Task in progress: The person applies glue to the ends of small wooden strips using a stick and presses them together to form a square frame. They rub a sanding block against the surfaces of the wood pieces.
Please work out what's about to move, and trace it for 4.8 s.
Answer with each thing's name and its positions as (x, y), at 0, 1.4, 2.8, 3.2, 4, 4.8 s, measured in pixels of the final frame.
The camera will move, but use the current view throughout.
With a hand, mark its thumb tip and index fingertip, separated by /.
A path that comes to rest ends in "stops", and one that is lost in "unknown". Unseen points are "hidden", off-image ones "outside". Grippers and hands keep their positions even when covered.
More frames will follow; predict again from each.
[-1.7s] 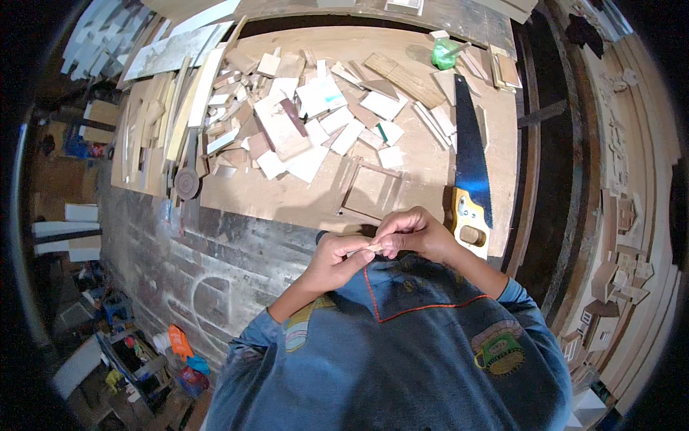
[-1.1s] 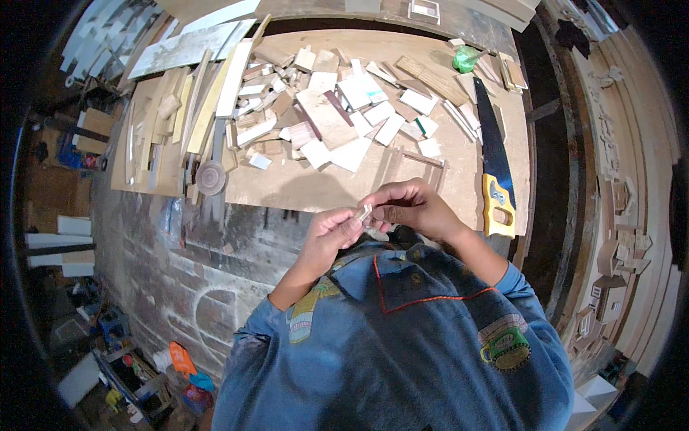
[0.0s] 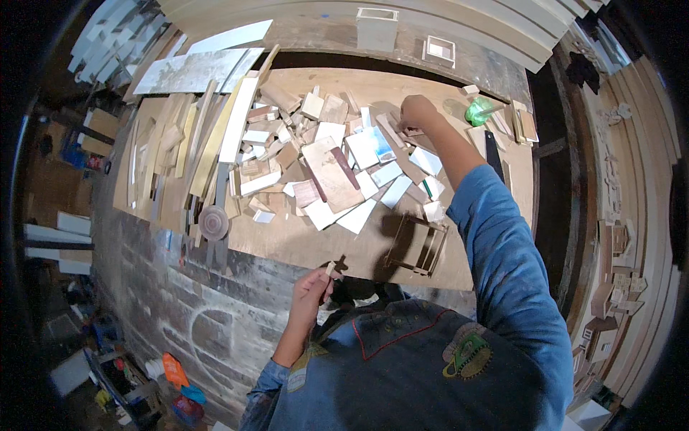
thin pale wooden strip: (328, 274) (301, 258) (246, 274) (300, 308) hidden hidden
wooden sanding block with maroon sandpaper: (333, 172) (324, 166) (274, 330) (327, 363) (341, 405) (351, 410)
left hand: (326, 274)/(338, 275) (296, 250)/(314, 251) (238, 252)/(250, 234) (304, 285)/(316, 284) (337, 336)/(357, 333) (346, 388)/(350, 373)
right hand: (399, 128)/(408, 120) (326, 192)/(343, 150) (295, 360)/(289, 298) (338, 381)/(331, 343) (345, 404)/(351, 396) (353, 414)/(362, 391)

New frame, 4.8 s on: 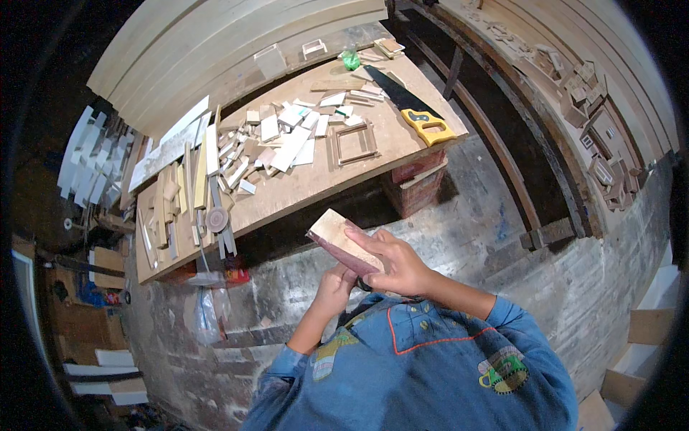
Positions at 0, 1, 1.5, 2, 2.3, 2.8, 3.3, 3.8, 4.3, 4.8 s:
thin pale wooden strip: hidden (308, 248) (302, 250) (296, 252) (298, 236) (296, 241) (284, 199) (283, 159) (287, 160) (308, 156)
wooden sanding block with maroon sandpaper: (344, 244) (369, 238) (349, 226) (371, 239) (368, 221) (350, 220) (268, 162) stops
left hand: (357, 268)/(360, 262) (305, 254)/(319, 261) (342, 257)/(347, 261) (286, 244)/(299, 249) (288, 221)/(298, 203) (288, 230)/(301, 220) (274, 194)/(276, 189) (279, 156)/(279, 154) (277, 155)/(280, 156) (299, 155)/(302, 153)
right hand: (371, 281)/(351, 230) (400, 268)/(373, 224) (383, 264)/(356, 221) (401, 267)/(376, 229) (393, 259)/(373, 207) (366, 247)/(360, 210) (285, 183)/(275, 152) (304, 164)/(307, 172) (374, 69)/(377, 67) (351, 56)/(354, 55)

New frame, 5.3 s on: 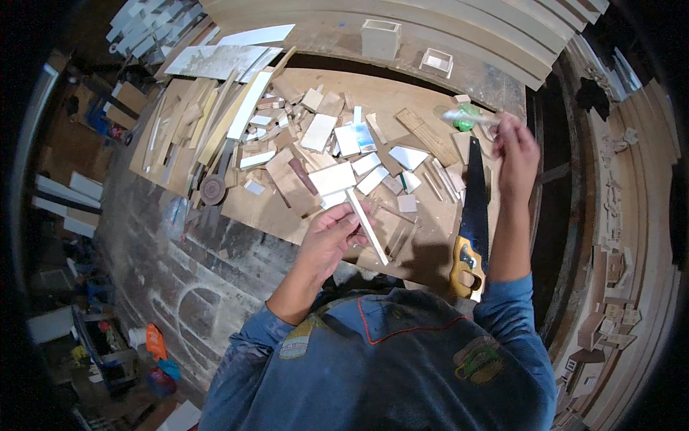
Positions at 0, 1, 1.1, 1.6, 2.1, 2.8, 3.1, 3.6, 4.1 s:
thin pale wooden strip: (366, 225) (387, 251) (384, 252) (361, 217) (366, 208) (369, 193) (366, 193) (355, 189) (355, 198)
flat wooden glue stick: (474, 117) (408, 211) (409, 212) (418, 255) (425, 241) (429, 218) (417, 225) (440, 206) (479, 114)
left hand: (354, 216)/(367, 207) (371, 232)/(393, 227) (369, 233)/(391, 227) (344, 207)/(357, 199) (347, 195)/(359, 186) (348, 184)/(358, 175) (346, 185)/(356, 176) (331, 186)/(339, 175) (337, 193)/(338, 191)
right hand: (505, 123)/(495, 118) (441, 228)/(438, 224) (442, 226)/(439, 221) (459, 248)/(445, 236) (455, 239)/(444, 230) (456, 243)/(457, 237) (441, 245)/(443, 241) (465, 226)/(464, 227) (489, 108)/(491, 102)

